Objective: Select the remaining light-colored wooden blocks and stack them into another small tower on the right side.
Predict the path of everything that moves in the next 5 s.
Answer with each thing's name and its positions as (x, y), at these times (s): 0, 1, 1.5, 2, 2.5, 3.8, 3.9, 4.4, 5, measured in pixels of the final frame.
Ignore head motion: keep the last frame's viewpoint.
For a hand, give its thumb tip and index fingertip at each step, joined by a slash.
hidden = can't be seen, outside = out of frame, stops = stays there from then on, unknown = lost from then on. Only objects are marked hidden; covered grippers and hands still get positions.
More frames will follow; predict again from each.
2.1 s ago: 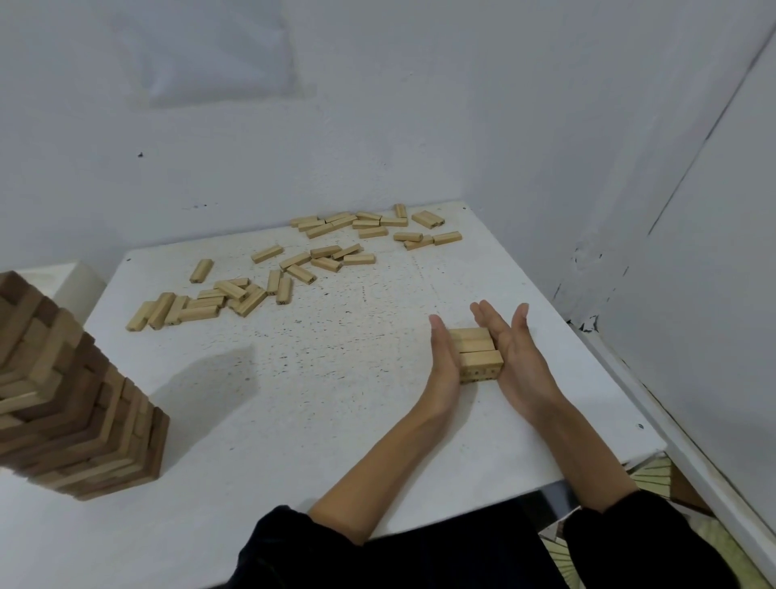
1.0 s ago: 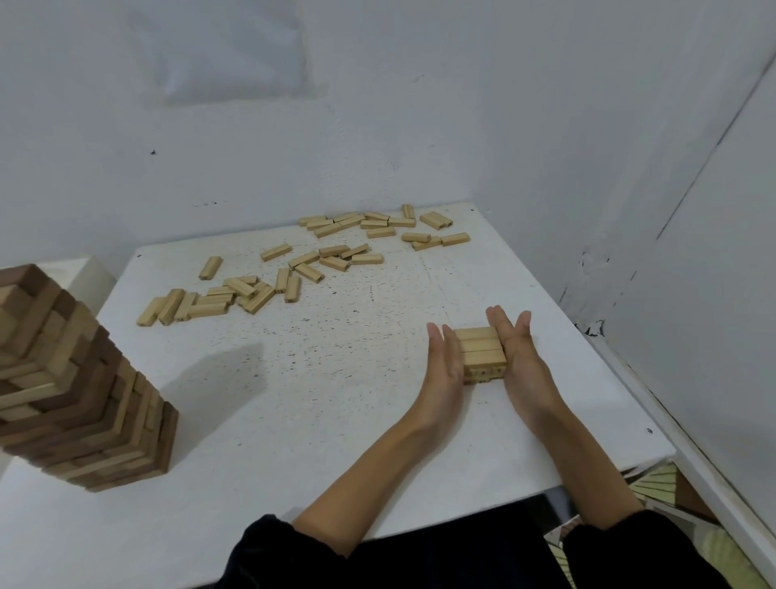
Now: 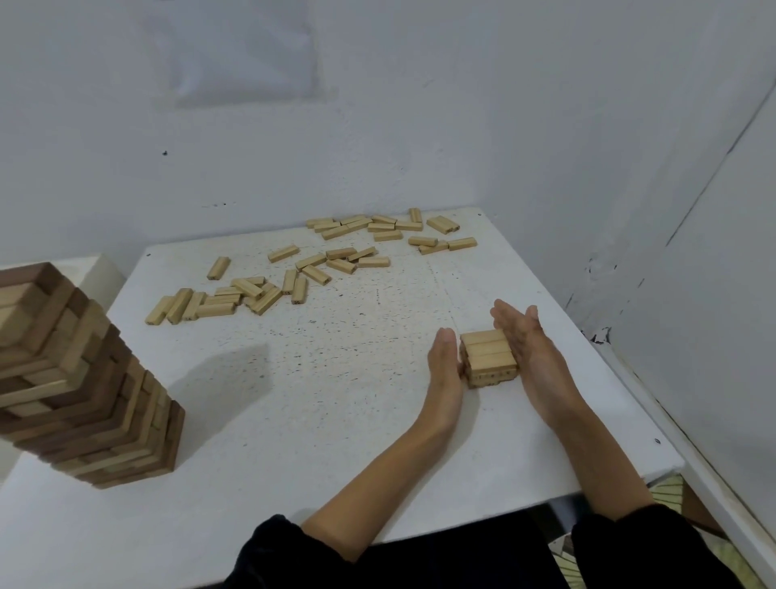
light wooden block: (373, 261) (373, 261) (374, 265) (351, 274) (304, 356) (331, 386) (332, 388) (330, 390) (365, 353)
light wooden block: (422, 240) (422, 240) (416, 239) (385, 270) (358, 363) (350, 388) (350, 389) (348, 388) (380, 352)
light wooden block: (433, 248) (433, 248) (429, 243) (408, 272) (386, 373) (366, 387) (366, 386) (364, 386) (396, 349)
left hand: (465, 320)/(457, 323) (364, 274)/(369, 253) (372, 273)/(366, 267) (364, 275)/(357, 275) (317, 356)/(321, 342) (348, 413)/(342, 360) (350, 412)/(342, 364) (347, 409)/(346, 367) (380, 375)/(374, 335)
right hand: (526, 307)/(493, 298) (451, 251)/(458, 228) (414, 245)/(425, 231) (393, 273)/(396, 264) (368, 371)/(374, 368) (364, 414)/(349, 356) (362, 413)/(350, 353) (352, 410)/(347, 363) (390, 373)/(376, 329)

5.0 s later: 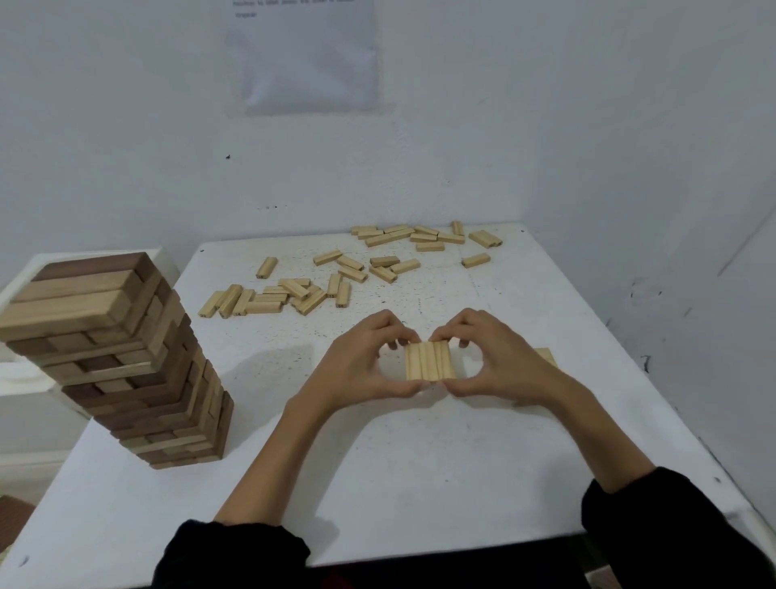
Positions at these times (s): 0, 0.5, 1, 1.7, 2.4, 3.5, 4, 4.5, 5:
light wooden block: (413, 361) (516, 355) (520, 359) stops
light wooden block: (428, 361) (532, 356) (535, 360) stops
light wooden block: (444, 359) (549, 357) (551, 361) stops
light wooden block: (475, 260) (475, 260) (475, 260) (475, 260) (474, 261) (469, 301) (397, 401) (382, 391) (382, 390)
light wooden block: (405, 266) (405, 266) (405, 266) (405, 266) (407, 266) (410, 334) (378, 381) stops
light wooden block: (384, 261) (384, 261) (384, 261) (384, 261) hidden (383, 342) (354, 371) (369, 368) (373, 366)
left hand: (429, 384)/(421, 344) (544, 377)/(522, 338) (541, 382)/(524, 344) (511, 335)/(492, 311) (407, 269)/(398, 254) (411, 339)/(407, 330) (351, 360)/(364, 358) (351, 365)/(366, 357) (372, 401)/(371, 348)
right hand: (436, 383)/(424, 338) (538, 381)/(527, 335) (545, 381)/(531, 338) (536, 341)/(523, 308) (479, 268)/(474, 253) (462, 308)/(472, 297) (392, 404)/(397, 393) (377, 388)/(385, 355) (388, 396)/(397, 370)

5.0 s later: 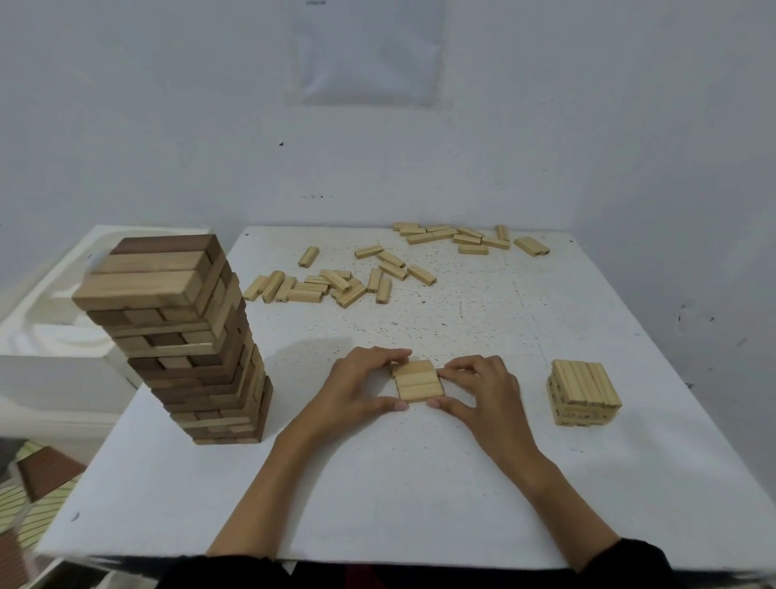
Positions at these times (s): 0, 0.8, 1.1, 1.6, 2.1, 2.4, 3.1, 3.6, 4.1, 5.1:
light wooden block: (421, 392) (419, 393) (419, 393) (447, 384) (591, 377) (601, 389) (598, 389) (602, 391) (594, 391) (594, 391)
light wooden block: (417, 379) (416, 378) (417, 378) (445, 370) (584, 363) (595, 375) (593, 375) (600, 376) (588, 376) (588, 376)
light wooden block: (412, 367) (414, 365) (414, 366) (442, 358) (581, 350) (591, 362) (589, 362) (596, 364) (581, 363) (581, 363)
left hand: (411, 402)/(414, 348) (424, 428)/(391, 349) (413, 407)/(404, 351) (436, 394)/(434, 347) (582, 386)/(564, 343) (596, 399)/(574, 351) (555, 334)/(565, 323) (561, 339)/(621, 360) (525, 324)/(528, 323) (487, 255)/(490, 233)
right hand: (425, 398)/(435, 373) (427, 412)/(433, 350) (417, 399)/(423, 343) (455, 394)/(448, 347) (593, 392)/(586, 344) (602, 404)/(594, 354) (664, 349)/(607, 330) (666, 357)/(592, 341) (667, 335)/(609, 323) (523, 257)/(527, 241)

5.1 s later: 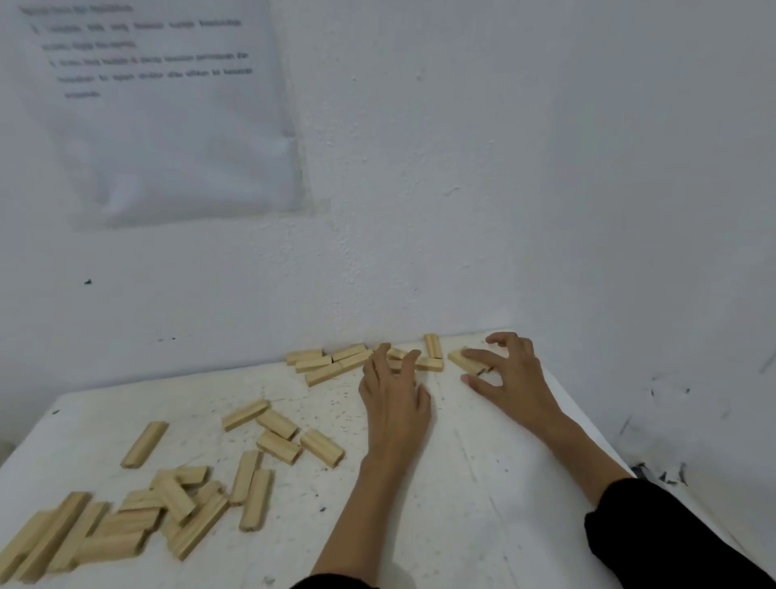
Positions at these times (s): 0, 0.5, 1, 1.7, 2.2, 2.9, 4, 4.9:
light wooden block: (428, 364) (428, 364) (429, 371) (432, 380) (394, 468) outside outside outside
light wooden block: (466, 363) (468, 384) (487, 371) (507, 385) outside outside outside outside
light wooden block: (478, 357) (478, 357) (478, 357) (490, 370) (447, 570) outside outside outside
left hand: (416, 387)/(416, 354) (416, 383)/(417, 352) (420, 381)/(422, 367) (426, 383)/(426, 374) (402, 469)/(394, 460) outside outside outside
right hand: (464, 378)/(464, 353) (459, 390)/(459, 366) (470, 381)/(480, 332) (491, 391)/(494, 369) outside/(440, 564) outside outside outside

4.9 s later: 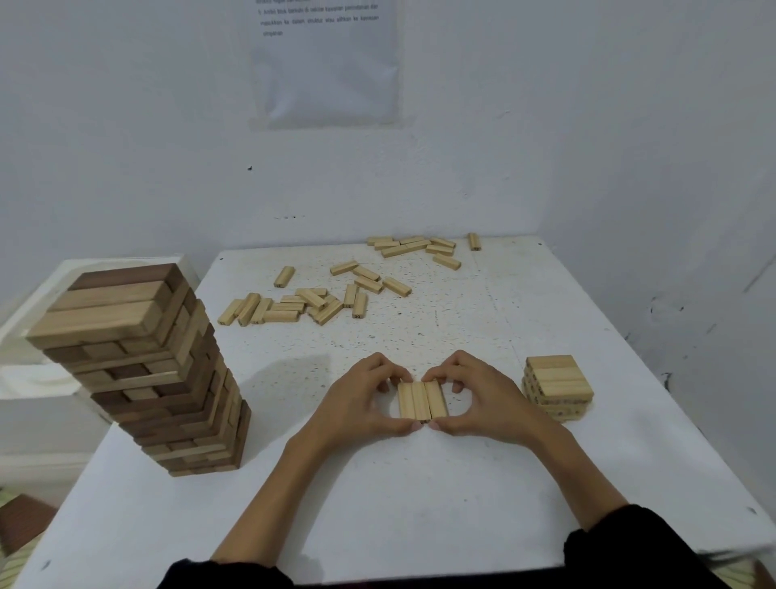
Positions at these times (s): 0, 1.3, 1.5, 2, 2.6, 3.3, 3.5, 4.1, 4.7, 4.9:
light wooden block: (406, 401) (544, 368) stops
light wooden block: (436, 400) (578, 369) stops
light wooden block: (421, 401) (561, 369) stops
light wooden block: (396, 285) (396, 285) (396, 285) (396, 285) (396, 285) hidden hidden hidden (416, 272) (417, 293)
light wooden block: (446, 260) (446, 260) (446, 260) (446, 260) (446, 260) (447, 259) (453, 251) (466, 245) (478, 255) (474, 263)
light wooden block: (474, 242) (474, 242) (474, 242) (474, 242) (474, 242) (474, 242) (474, 242) (476, 237) (469, 256) (464, 264)
left hand: (423, 427)/(415, 382) (567, 391)/(546, 349) (570, 395)/(547, 352) (568, 396)/(545, 349) (512, 311)/(507, 312) (416, 275)/(405, 259) (416, 275)/(409, 261) (411, 280)/(416, 270) (417, 279)/(421, 270) (425, 291)/(426, 281)
right hand: (426, 423)/(419, 377) (573, 388)/(557, 346) (572, 390)/(555, 346) (577, 392)/(554, 347) (551, 313)/(535, 304) (449, 273)/(452, 257) (459, 261)/(458, 250) (466, 254)/(468, 242) (478, 261)/(481, 255) (471, 268)/(472, 261)

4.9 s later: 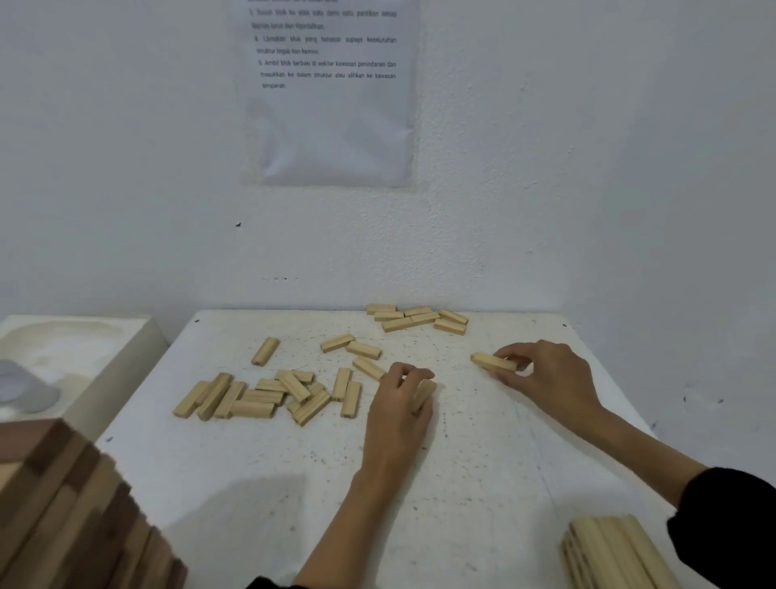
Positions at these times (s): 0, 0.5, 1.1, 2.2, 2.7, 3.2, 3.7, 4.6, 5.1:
light wooden block: (423, 395) (337, 497) (388, 558) (409, 579) (398, 578) (398, 562) (398, 588) (397, 588) outside
light wooden block: (495, 362) (419, 542) (438, 554) (392, 528) (393, 529) (396, 524) (394, 546) (395, 547) (573, 541)
light wooden block: (481, 357) (402, 519) (412, 538) (392, 540) (395, 542) (398, 536) (396, 555) (397, 557) (566, 538)
left hand: (432, 389)/(435, 376) (341, 493)/(349, 475) (401, 587)/(388, 504) outside/(377, 464) outside/(364, 482) (395, 584)/(386, 488) outside/(371, 488) outside/(390, 528) outside/(542, 496)
right hand: (490, 366)/(491, 356) (410, 552)/(417, 536) (442, 523)/(434, 505) outside/(451, 490) outside/(420, 481) (402, 588)/(414, 490) outside/(425, 498) outside/(406, 526) outside/(578, 512)

